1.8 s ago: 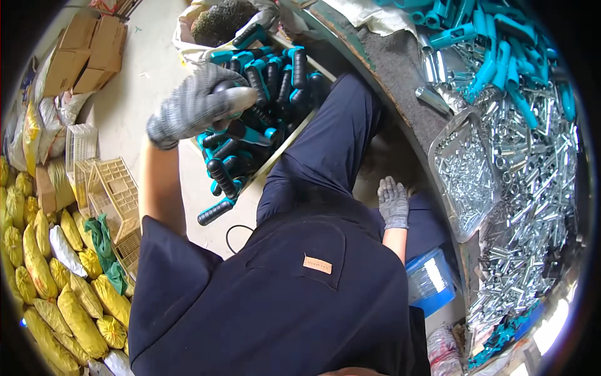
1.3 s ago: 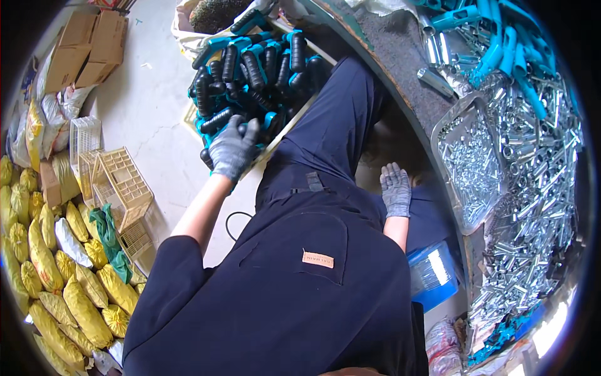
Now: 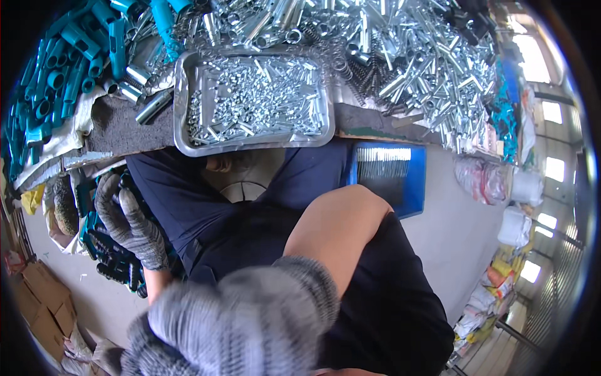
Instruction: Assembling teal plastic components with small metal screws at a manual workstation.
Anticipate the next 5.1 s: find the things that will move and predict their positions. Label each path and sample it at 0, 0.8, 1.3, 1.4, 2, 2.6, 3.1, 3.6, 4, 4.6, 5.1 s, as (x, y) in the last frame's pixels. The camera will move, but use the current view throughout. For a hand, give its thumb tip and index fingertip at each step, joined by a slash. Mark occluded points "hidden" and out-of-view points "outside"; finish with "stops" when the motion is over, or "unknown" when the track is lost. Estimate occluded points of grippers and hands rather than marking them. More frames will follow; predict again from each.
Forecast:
short silver metal tube: hidden hidden hidden hidden (142, 102) (174, 108) (225, 150) (183, 147) (115, 116) (114, 116) (144, 135)
silver metal plunger rod: hidden hidden hidden hidden hidden (235, 55) (243, 145) (197, 140) (110, 100) (110, 99) (159, 108)
left hand: (123, 191)/(114, 178) (134, 175)/(126, 164) (142, 156)/(133, 144) (146, 142)/(131, 125) (146, 106)/(143, 96) (187, 115)/(174, 92) (242, 154)/(239, 124) (187, 158)/(174, 126) (123, 121)/(126, 118) (115, 117)/(125, 120) (161, 135)/(154, 111)
right hand: outside/(169, 371) (141, 234)/(143, 208) (255, 33)/(261, 15) (244, 29)/(256, 10) outside (312, 9)/(308, 23) (251, 142)/(267, 134) (200, 132)/(219, 123) (152, 82)/(142, 82) (150, 75)/(143, 67) (175, 66)/(173, 56)

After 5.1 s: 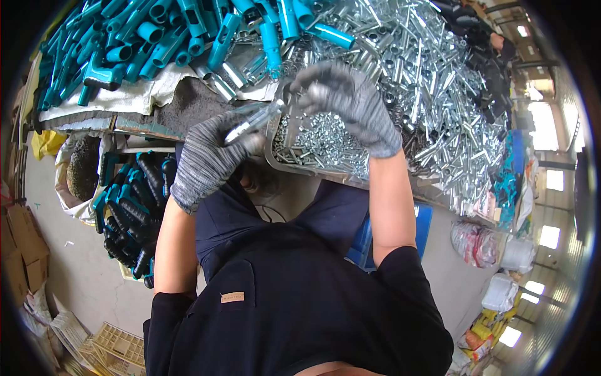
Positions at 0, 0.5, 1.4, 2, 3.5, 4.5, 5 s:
short silver metal tube: (239, 132) (324, 185) hidden hidden hidden hidden hidden
silver metal plunger rod: (263, 115) (352, 186) (313, 123) (359, 160) (330, 150) (303, 107) (298, 100)
metal coil spring: (293, 102) (347, 186) hidden hidden hidden hidden hidden
flat metal link strip: hidden hidden hidden (408, 217) (375, 183) hidden hidden
left hand: (261, 139)/(252, 115) (339, 196)/(330, 170) (309, 132)/(306, 137) (373, 186)/(345, 173) (317, 164)/(305, 132) (285, 124)/(280, 129) (285, 114)/(272, 126)
right hand: (314, 92)/(302, 80) (378, 202)/(350, 189) (374, 207)/(376, 207) (413, 221)/(406, 212) (396, 198)/(371, 189) (375, 210)/(376, 206) (369, 229)/(370, 227)

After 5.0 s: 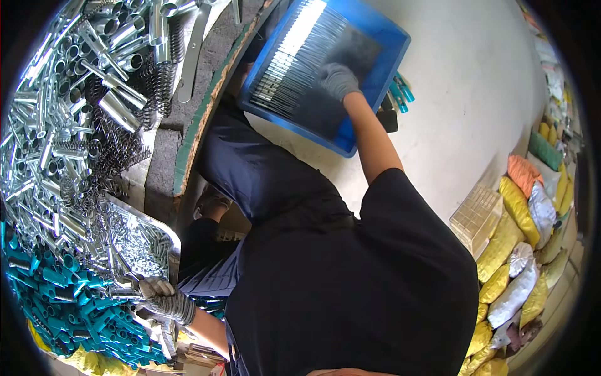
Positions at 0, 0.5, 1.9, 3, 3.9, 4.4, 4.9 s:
silver metal plunger rod: (125, 263) (125, 260) (142, 292) (143, 293) (151, 294) (156, 293) (158, 291)
flat metal link strip: hidden hidden (134, 290) (137, 304) (130, 272) (137, 281) (138, 279)
left hand: (138, 279)/(149, 293) (139, 277)/(148, 284) (163, 298)/(159, 289) (168, 306)/(168, 294) (165, 309)/(165, 295) (162, 306)/(175, 300) (165, 304)/(177, 300)
right hand: (321, 79)/(321, 75) (315, 89)/(320, 82) (148, 295)/(144, 291) (149, 323)/(128, 286) (124, 278)/(108, 254) (123, 284)/(119, 264) (120, 280)/(121, 263)

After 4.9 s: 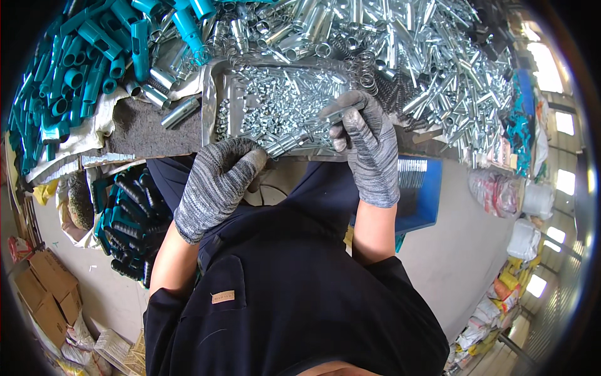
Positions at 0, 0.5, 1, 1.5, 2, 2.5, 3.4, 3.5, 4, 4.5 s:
silver metal plunger rod: (285, 144) (294, 142) (297, 143) (275, 133) (226, 145) (227, 137) (275, 156) hidden hidden hidden
flat metal link strip: (324, 122) (330, 124) (323, 130) (299, 119) (242, 127) (243, 121) hidden hidden hidden hidden
teal plastic housing: (188, 31) (188, 31) (188, 31) (188, 31) (185, 22) (280, 37) (331, 142) (311, 147) (289, 150) (219, 116)
left hand: (260, 155)/(263, 171) (270, 153)/(271, 169) (274, 149)/(278, 172) (254, 146)/(256, 163) (209, 158)/(217, 175) (208, 154)/(217, 168) (258, 162)/(255, 175) (253, 152)/(255, 162) (269, 153)/(270, 146) (217, 139)/(213, 124)
right hand: (351, 107)/(340, 101) (338, 116)/(330, 111) (332, 126)/(312, 116) (338, 92)/(313, 82) (187, 43)/(208, 31) (290, 64)/(311, 25) (354, 125)/(344, 119) (341, 119)/(327, 120) (303, 117)/(287, 128) (281, 139)/(287, 127)

